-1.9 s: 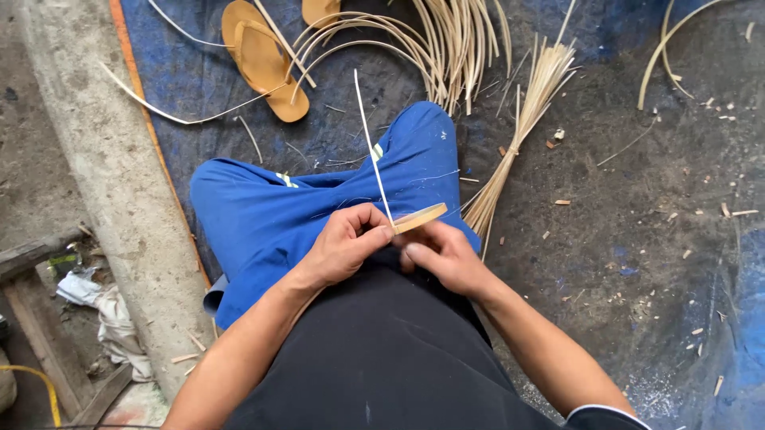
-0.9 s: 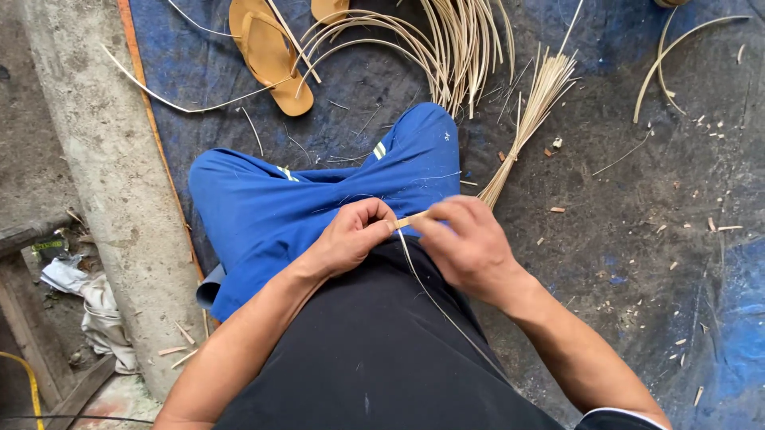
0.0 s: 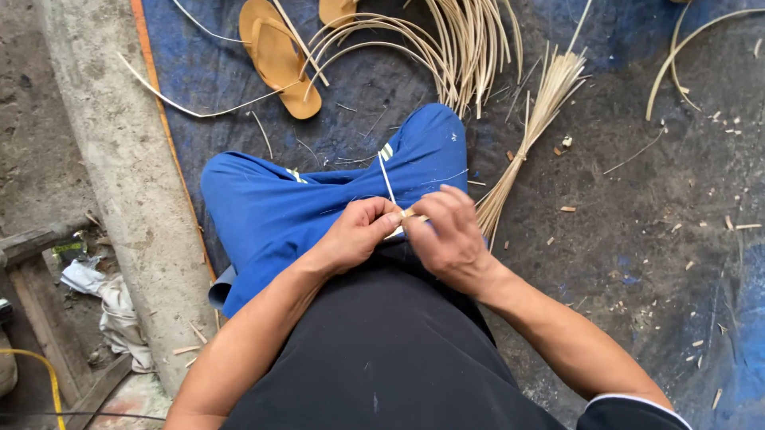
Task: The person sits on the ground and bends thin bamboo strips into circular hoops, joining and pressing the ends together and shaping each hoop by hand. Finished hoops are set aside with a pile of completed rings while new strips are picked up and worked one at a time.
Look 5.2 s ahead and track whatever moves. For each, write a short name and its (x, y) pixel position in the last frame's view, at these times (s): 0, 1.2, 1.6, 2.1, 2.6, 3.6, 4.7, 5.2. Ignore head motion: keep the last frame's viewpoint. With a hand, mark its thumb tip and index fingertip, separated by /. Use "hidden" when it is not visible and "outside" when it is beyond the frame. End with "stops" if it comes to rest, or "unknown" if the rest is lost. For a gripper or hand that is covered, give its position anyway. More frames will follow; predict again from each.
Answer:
bamboo hoop: (409, 222) (411, 226) (420, 232) (407, 210) (342, 239) (362, 255) (373, 253) (370, 254)
thin bamboo binding strip: (388, 185) (369, 192) (405, 226) (402, 200) (367, 204) (468, 216) (373, 208) (371, 215)
left hand: (399, 217)/(402, 225) (399, 214)/(401, 226) (407, 237)/(411, 226) (388, 201)/(394, 209) (343, 203)/(360, 195) (371, 217)/(371, 215) (363, 199)/(363, 224) (357, 208)/(360, 225)
right hand: (410, 225)/(408, 217) (403, 235)/(396, 228) (413, 202)/(413, 205) (422, 189)/(434, 186) (367, 218)/(366, 209) (384, 217)/(378, 204) (377, 218)/(372, 196) (384, 228)/(375, 198)

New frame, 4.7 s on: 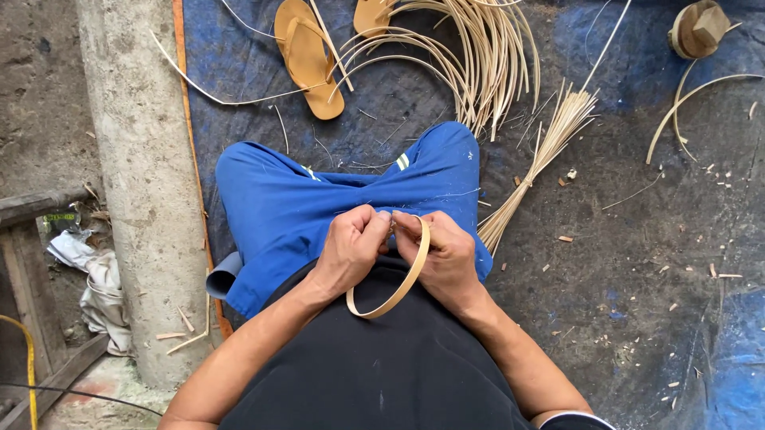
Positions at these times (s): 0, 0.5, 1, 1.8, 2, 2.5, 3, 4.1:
bamboo hoop: (388, 266) (385, 267) (386, 274) (386, 256) (357, 232) (295, 174) (330, 204) (374, 244)
thin bamboo binding strip: (393, 223) (390, 229) (443, 294) (466, 291) (460, 268) (409, 146) (464, 234) (541, 239)
dark-bladed knife with wooden handle: hidden hidden hidden hidden (475, 213) (494, 249) (420, 245) (512, 207)
left hand: (384, 214)/(380, 238) (377, 222)/(377, 238) (382, 227)/(383, 241) (406, 227)/(411, 219) (385, 217)/(390, 204) (330, 172)/(339, 163) (359, 212)/(368, 195) (349, 198)/(358, 198)
right hand: (396, 233)/(397, 211) (401, 244)/(397, 213) (407, 260)/(398, 216) (466, 207)/(481, 205) (466, 209)/(473, 211) (490, 217)/(478, 198) (375, 245)/(374, 198) (512, 188)/(510, 190)

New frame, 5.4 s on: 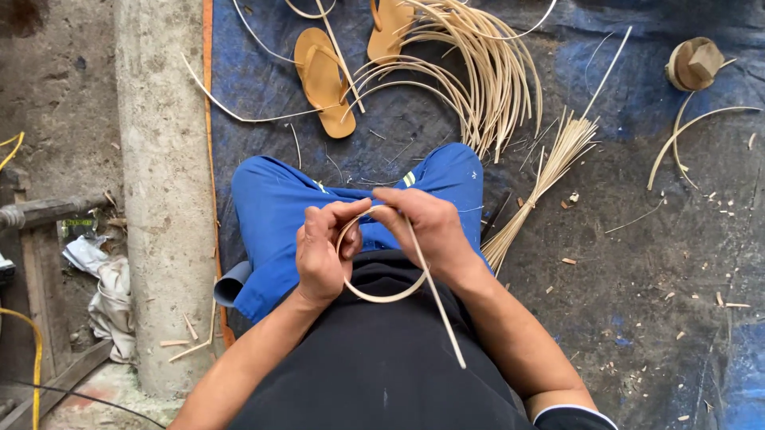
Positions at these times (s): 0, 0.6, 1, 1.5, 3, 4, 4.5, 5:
bamboo hoop: (382, 254) (372, 264) (366, 266) (366, 252) (332, 17) stops
thin bamboo binding strip: (435, 293) (500, 285) (504, 281) (510, 265) (417, 153) (470, 172) (529, 246) (575, 262)
bamboo hoop strip: hidden hidden hidden hidden (413, 92) (427, 90) (515, 98) (431, 274)
left hand: (308, 209)/(365, 203) (299, 190)/(365, 218) (290, 190)/(355, 216) (280, 189)/(357, 196) (304, 223)/(300, 218) (309, 216)/(304, 211) (439, 234)/(447, 220) (353, 202)/(351, 194)
right hand: (379, 212)/(382, 195) (414, 246)/(399, 236) (408, 242)/(395, 242) (408, 235)/(395, 235) (435, 126)/(450, 116) (496, 119)/(497, 115) (446, 206)/(439, 203) (528, 197)/(521, 192)

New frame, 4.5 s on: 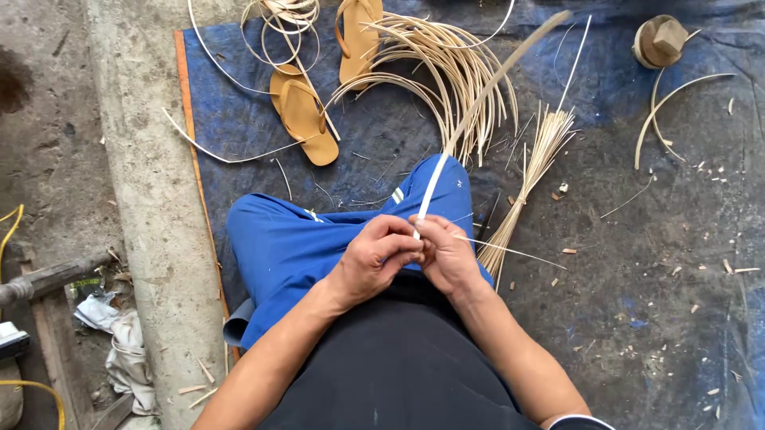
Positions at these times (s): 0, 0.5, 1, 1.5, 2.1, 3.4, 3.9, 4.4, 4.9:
thin bamboo binding strip: (508, 250) (554, 260) (517, 302) (509, 312) (495, 295) (400, 221) (385, 210) (407, 258) (424, 359)
bamboo hoop strip: (469, 110) (412, 294) (412, 290) (409, 296) (407, 296) (417, 301) (424, 274) stops
left hand: (414, 254)/(418, 241) (322, 239)/(320, 231) (398, 294)/(403, 281) (401, 306)/(400, 291) (401, 305)/(401, 291) (400, 304)/(398, 306) (397, 286)/(397, 289) (404, 285)/(401, 288) (403, 281)/(406, 283)
right hand: (422, 222)/(415, 219) (501, 201)/(493, 197) (427, 284)/(416, 276) (421, 294)/(416, 295) (409, 299)/(419, 300) (405, 278)/(405, 277) (446, 300)/(444, 301) (412, 291)/(407, 284) (426, 302)/(424, 299)

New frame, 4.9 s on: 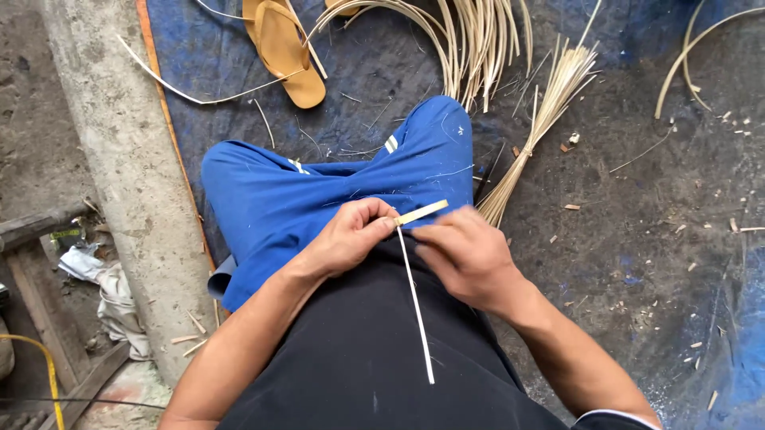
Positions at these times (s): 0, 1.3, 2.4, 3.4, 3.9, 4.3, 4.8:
thin bamboo binding strip: (416, 305) (398, 178) (397, 221) (370, 213) (369, 225) (372, 214) (368, 215)
bamboo hoop strip: (422, 213) (410, 227) (408, 214) (368, 259) (370, 256) stops
left hand: (396, 224)/(399, 227) (403, 235)/(399, 227) (394, 219)/(399, 214) (364, 210)/(368, 209) (366, 217)/(365, 215) (365, 204)/(366, 225) (357, 202)/(360, 221)
right hand: (419, 247)/(417, 243) (402, 201)/(404, 196) (410, 185)/(416, 178) (396, 223)/(388, 198) (393, 248)/(376, 235) (382, 222)/(375, 199) (383, 232)/(371, 200)

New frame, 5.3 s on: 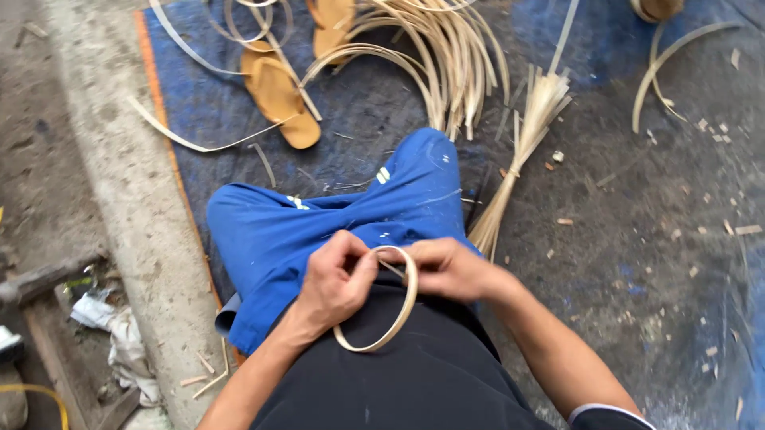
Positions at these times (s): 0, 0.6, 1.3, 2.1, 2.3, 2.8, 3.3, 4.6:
thin bamboo binding strip: (392, 268) (369, 224) (396, 238) (487, 187) (485, 180) hidden hidden hidden
dark-bladed knife with wooden handle: (477, 201) (489, 217) (414, 265) (482, 197) (477, 213) hidden hidden hidden
bamboo hoop strip: (377, 299) (305, 234) (333, 228) (355, 238) (364, 256) (371, 262) (368, 268) (344, 262)
left hand: (371, 259)/(361, 260) (338, 225)/(342, 216) (351, 239)/(360, 222) (320, 222)/(329, 219) (333, 229)/(344, 219) (360, 226)/(360, 224) (343, 224)/(348, 244) (254, 207)/(341, 213)
right hand: (409, 279)/(387, 250) (482, 207)/(485, 214) (376, 264)/(371, 223) (471, 169)/(482, 159) (472, 193)/(487, 181) (377, 215)/(373, 212) (361, 229)/(356, 219) (381, 238)/(371, 229)

